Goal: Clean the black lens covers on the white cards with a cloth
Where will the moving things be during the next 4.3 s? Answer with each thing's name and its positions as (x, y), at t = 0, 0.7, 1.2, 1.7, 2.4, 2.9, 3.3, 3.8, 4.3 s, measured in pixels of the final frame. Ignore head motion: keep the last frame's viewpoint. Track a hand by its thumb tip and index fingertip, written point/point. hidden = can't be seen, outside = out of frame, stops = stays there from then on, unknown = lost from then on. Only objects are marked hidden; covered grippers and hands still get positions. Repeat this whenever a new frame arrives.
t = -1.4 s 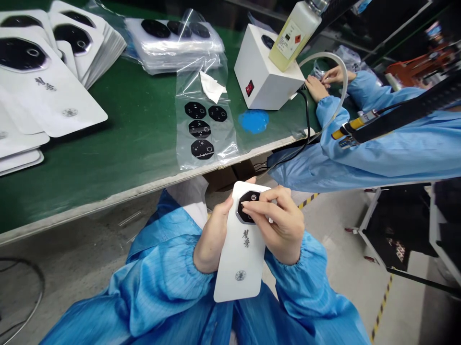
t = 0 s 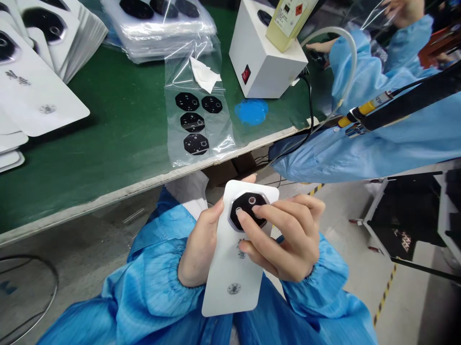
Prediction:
white phone back card: (238, 249) (240, 264) (238, 259) (182, 189) (165, 226) (159, 204) (159, 194) (157, 193) (146, 187)
small white cloth: (205, 75) (205, 75) (205, 75) (205, 75) (205, 75) (204, 81) (205, 133) (192, 171) (190, 171)
left hand: (231, 197)/(252, 178) (226, 199)/(251, 177) (220, 204)/(245, 179) (162, 146)/(199, 134) (115, 165)/(146, 154) (109, 150)/(132, 135) (106, 143)/(137, 128) (107, 142)/(144, 123) (123, 141)/(147, 115)
right hand: (244, 241)/(240, 219) (297, 249)/(293, 254) (267, 241)/(258, 244) (185, 203)/(189, 181) (208, 92)/(211, 98) (189, 47)/(194, 44) (169, 74)/(174, 71) (162, 158)/(144, 161) (162, 154)/(153, 164)

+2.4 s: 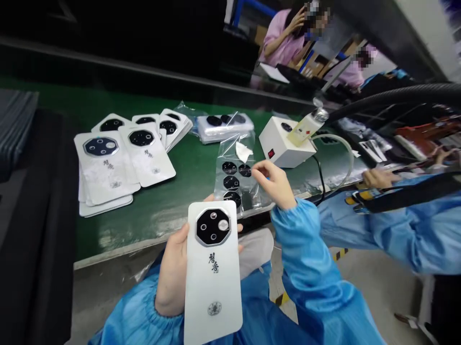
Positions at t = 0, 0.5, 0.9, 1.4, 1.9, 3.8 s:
white phone back card: (213, 270) (211, 250) (214, 242) (220, 243) (220, 239) (219, 243)
small white cloth: (243, 151) (241, 153) (252, 203) (239, 228) (237, 226) (264, 232)
left hand: (198, 218)/(204, 206) (196, 207)/(200, 193) (194, 202)/(204, 189) (204, 206)/(213, 189) (211, 207)/(224, 192) (200, 214)/(217, 190)
right hand: (251, 172)/(252, 174) (238, 137)/(240, 134) (241, 173)/(246, 174) (228, 219)/(220, 221) (228, 216)/(221, 222) (242, 224)/(237, 222)

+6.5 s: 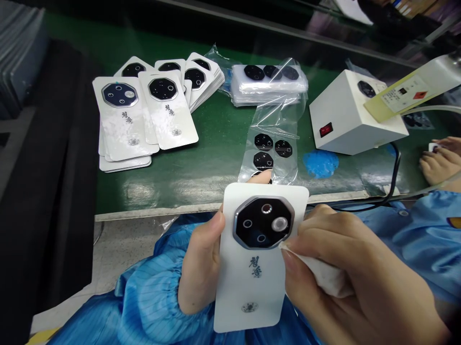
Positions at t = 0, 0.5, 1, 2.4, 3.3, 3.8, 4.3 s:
white phone back card: (256, 261) (257, 262) (251, 261) (243, 246) (244, 259) (243, 253) (241, 259)
small white cloth: hidden (324, 272) (323, 271) (276, 256) (341, 271) (281, 265) (291, 269)
left hand: (227, 198)/(267, 174) (231, 204)/(271, 175) (226, 201)/(257, 166) (225, 224)/(257, 180) (206, 204)/(249, 164) (208, 212)/(214, 170) (208, 199)/(249, 165)

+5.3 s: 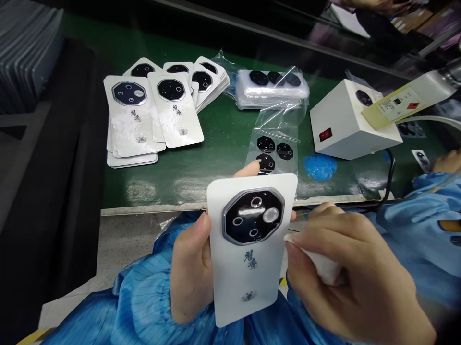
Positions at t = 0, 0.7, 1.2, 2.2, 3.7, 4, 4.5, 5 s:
white phone back card: (249, 252) (290, 251) (305, 252) (381, 247) (279, 271) (285, 272) (279, 266) (224, 225)
small white cloth: (322, 266) (418, 293) (455, 321) outside hidden (353, 324) (349, 317) (347, 178)
left hand: (213, 203)/(248, 163) (286, 206)/(282, 180) (302, 203)/(303, 194) (416, 219)/(405, 213) (242, 200)/(285, 156) (245, 194)/(282, 156) (246, 190)/(274, 168) (209, 161)/(207, 145)
right hand: (290, 242)/(292, 245) (327, 255)/(333, 260) (332, 268)/(341, 271) (418, 257)/(403, 248) (314, 294)/(314, 302) (321, 300)/(319, 309) (318, 302)/(322, 311) (294, 171)/(298, 170)

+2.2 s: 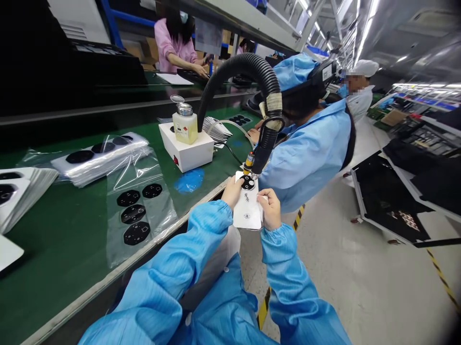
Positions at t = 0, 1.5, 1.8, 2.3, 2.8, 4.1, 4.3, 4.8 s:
white phone back card: (248, 201) outside outside (23, 341) (40, 332) (12, 344) (16, 344) outside
small white cloth: (264, 200) outside (36, 342) (56, 332) (78, 224) (57, 235) stops
left hand: (245, 175)/(245, 174) outside outside outside/(65, 241) outside outside/(54, 241) outside/(53, 241) outside/(39, 239)
right hand: (258, 194)/(255, 193) (78, 326)/(67, 336) (70, 330)/(54, 343) (78, 330)/(58, 342) (156, 203)/(160, 200) (153, 198)/(153, 183) (154, 197)/(151, 183) (152, 195)/(155, 181)

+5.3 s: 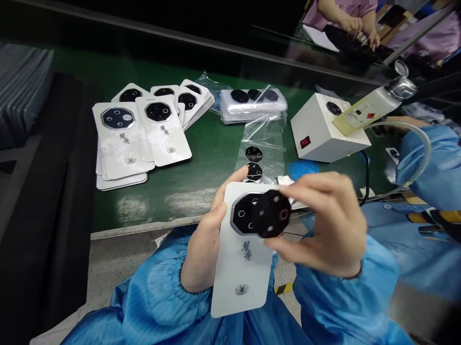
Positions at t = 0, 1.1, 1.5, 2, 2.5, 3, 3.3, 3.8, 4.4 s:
white phone back card: (247, 250) (249, 254) (250, 254) (252, 257) (253, 259) (256, 265) (258, 267) (256, 265) (260, 262)
black octagonal lens cover: (272, 214) (261, 221) (263, 222) (267, 227) (268, 229) (271, 228) (271, 228) (267, 226) (278, 233)
left hand: (230, 192)/(245, 168) (249, 219)/(251, 175) (249, 219)/(252, 177) (249, 221)/(249, 180) (249, 222)/(247, 180) (250, 224)/(247, 178) (250, 224)/(249, 179) (255, 237)/(237, 177) (256, 238)/(252, 192)
right hand: (263, 233)/(283, 186) (252, 239)/(267, 206) (254, 242)/(266, 207) (253, 250)/(268, 209) (254, 244)/(266, 205) (259, 250)/(267, 203) (262, 252)/(265, 204) (271, 265)/(272, 209) (281, 224)/(284, 226)

